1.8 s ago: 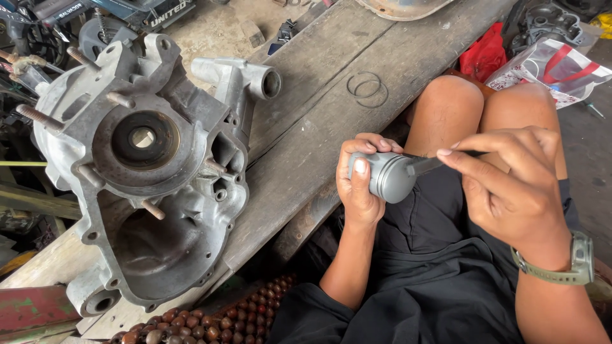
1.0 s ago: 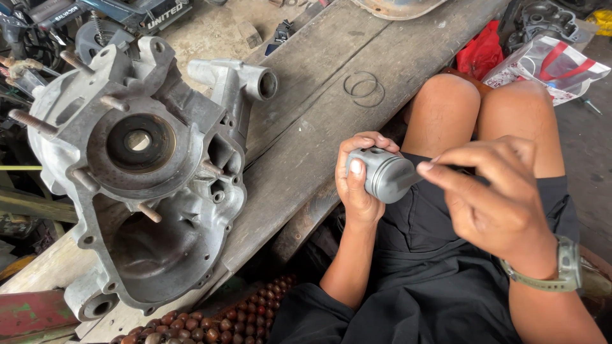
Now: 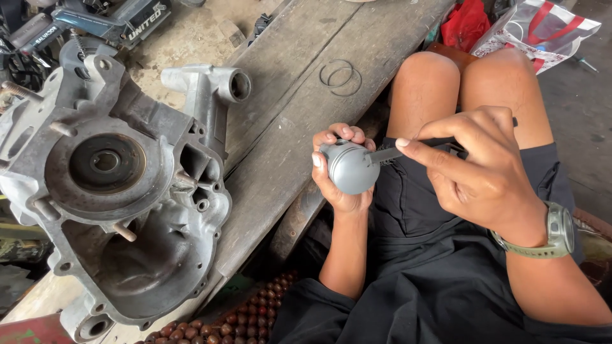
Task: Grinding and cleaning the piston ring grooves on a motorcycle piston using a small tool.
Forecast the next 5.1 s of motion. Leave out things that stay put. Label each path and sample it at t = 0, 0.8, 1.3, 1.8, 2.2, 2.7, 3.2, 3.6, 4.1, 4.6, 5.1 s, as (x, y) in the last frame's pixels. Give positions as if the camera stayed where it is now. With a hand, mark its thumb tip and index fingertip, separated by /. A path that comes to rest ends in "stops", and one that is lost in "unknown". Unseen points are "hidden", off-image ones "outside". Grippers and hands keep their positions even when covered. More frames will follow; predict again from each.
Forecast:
grey metal piston: (350, 166) (354, 167) (357, 168) (355, 168) (358, 167) (367, 167) (362, 168) (364, 169) (371, 171) stops
small black brush: (438, 141) (426, 153) (427, 156) (438, 144) (435, 149) (430, 158) (448, 146) (450, 145) (442, 156) (462, 142) (449, 149)
left hand: (316, 155)/(334, 140) (324, 159)/(337, 143) (329, 159)/(342, 143) (327, 159)/(338, 141) (325, 162)/(348, 129) (333, 160)/(357, 141) (335, 161)/(353, 143) (333, 161)/(352, 139) (339, 161)/(359, 146) stops
right hand: (423, 153)/(394, 151) (410, 163)/(388, 161) (414, 163)/(388, 163) (427, 158)/(399, 154) (424, 159)/(396, 156) (420, 169)/(393, 165) (437, 161)/(406, 153) (437, 163)/(410, 154) (425, 170)/(406, 163) (437, 162)/(418, 154) (431, 165)/(411, 156)

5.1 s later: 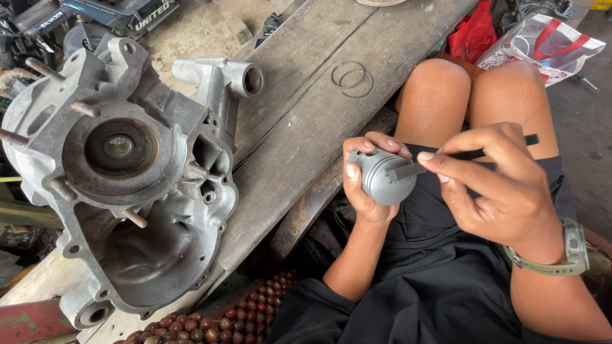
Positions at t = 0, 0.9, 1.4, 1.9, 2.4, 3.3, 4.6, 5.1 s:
grey metal piston: (383, 175) (385, 175) (381, 171) (379, 169) (373, 161) (362, 159) (349, 157) (355, 161)
small black brush: (465, 156) (460, 155) (469, 142) (448, 154) (453, 139) (425, 151) (422, 149) (434, 141)
left hand: (350, 165)/(372, 150) (353, 164)/(372, 148) (353, 166)/(375, 140) (357, 165)/(373, 140) (362, 162)/(367, 134) (339, 147)/(352, 129) (319, 145)/(338, 129) (326, 148)/(344, 132)
right hand: (444, 171)/(425, 160) (443, 170)/(423, 162) (450, 156)/(429, 150) (437, 162)/(416, 163) (445, 155)/(420, 152) (419, 166)/(394, 159) (415, 165)/(389, 155) (425, 155)/(400, 148)

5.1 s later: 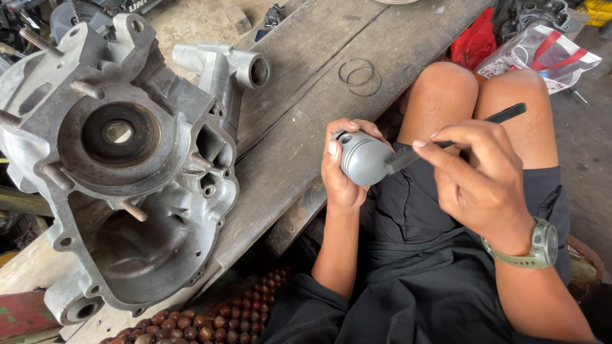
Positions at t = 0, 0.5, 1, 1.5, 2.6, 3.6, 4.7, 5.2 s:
small black brush: (449, 142) (434, 155) (437, 153) (453, 141) (436, 153) (443, 153) (449, 149) (457, 144)
left hand: (335, 143)/(354, 127) (337, 141)/(357, 126) (338, 142)/(358, 126) (339, 142)/(360, 126) (336, 140)/(357, 125) (341, 142)/(363, 126) stops
right hand: (438, 156)/(414, 147) (420, 166)/(401, 159) (423, 161)/(405, 155) (439, 156)/(415, 146) (424, 165)/(402, 155) (429, 164)/(408, 155) (435, 163)/(413, 153) (439, 159)/(418, 148)

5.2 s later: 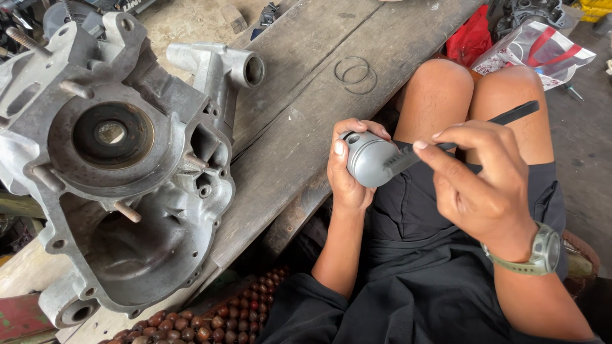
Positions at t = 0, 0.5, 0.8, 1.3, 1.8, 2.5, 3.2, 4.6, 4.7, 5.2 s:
grey metal piston: (371, 159) (370, 159) (372, 161) (368, 157) (365, 156) (346, 143) (345, 145) (348, 156) stops
small black brush: (453, 143) (443, 150) (450, 144) (442, 151) (441, 152) (421, 107) (424, 145) (457, 129) (472, 127) (443, 152)
left hand: (340, 143)/(363, 127) (340, 142)/(363, 126) (341, 144)/(364, 129) (334, 143)/(361, 126) (334, 154)/(353, 126) (314, 145)/(327, 120) (308, 138)/(331, 123) (312, 140)/(342, 130) stops
right hand: (435, 159)/(414, 148) (427, 167)/(405, 156) (435, 164)/(413, 151) (426, 171)/(404, 156) (425, 166)/(408, 151) (402, 131)/(393, 120) (410, 159)/(397, 151) (426, 134)/(419, 130) (444, 132)/(437, 123) (423, 154)/(418, 146)

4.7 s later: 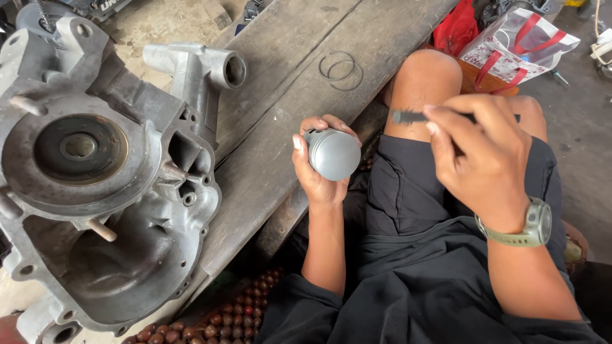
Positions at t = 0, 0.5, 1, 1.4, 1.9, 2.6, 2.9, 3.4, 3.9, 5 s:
grey metal piston: (333, 153) (336, 151) (347, 153) (342, 154) (345, 156) (348, 155) (346, 151) (344, 159) (340, 160) (350, 155)
small black brush: (459, 118) (430, 144) (411, 161) (414, 168) (438, 136) (413, 159) (408, 171) (419, 146) (426, 152) (450, 159)
left hand: (296, 137)/(325, 126) (298, 135)/(328, 126) (310, 135)/(340, 126) (305, 134)/(337, 126) (311, 138)/(343, 129) (314, 134)/(347, 128) (313, 132)/(346, 127) (312, 136)/(343, 131) (306, 138)/(339, 132) (317, 139)/(343, 123)
right hand: (431, 124)/(423, 115) (411, 147)/(405, 139) (400, 162)/(391, 155) (397, 165)/(386, 159) (418, 141)/(409, 135) (404, 157)/(391, 151) (401, 168)/(385, 161) (411, 153)/(398, 145) (413, 152)/(406, 141) (422, 147)/(420, 138)

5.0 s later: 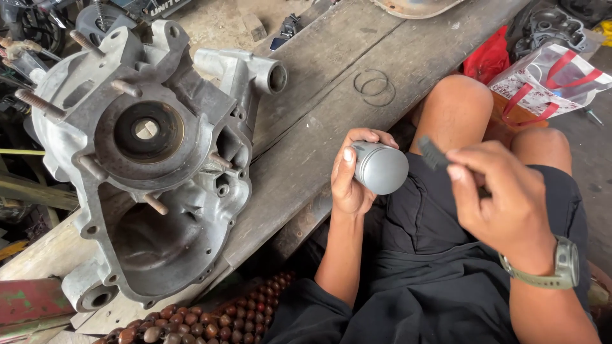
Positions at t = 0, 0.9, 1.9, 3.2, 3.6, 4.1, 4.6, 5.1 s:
grey metal piston: (380, 167) (377, 166) (373, 168) (373, 170) (371, 168) (370, 167) (368, 164) (361, 161)
small black brush: (480, 182) (427, 197) (466, 191) (420, 190) (418, 183) (452, 177) (448, 150) (444, 139)
left hand: (350, 149)/(376, 136) (351, 146)/(375, 140) (348, 148)/(373, 142) (350, 146)/(376, 143) (348, 146)/(372, 143) (347, 144)/(372, 142) (342, 141)/(369, 137) (333, 141)/(360, 133)
right hand: (453, 167)/(452, 158) (422, 193)/(417, 183) (441, 177)/(437, 166) (420, 190)/(410, 178) (418, 185)/(409, 174) (431, 168)/(428, 158) (437, 146)/(430, 137) (409, 130)/(395, 127)

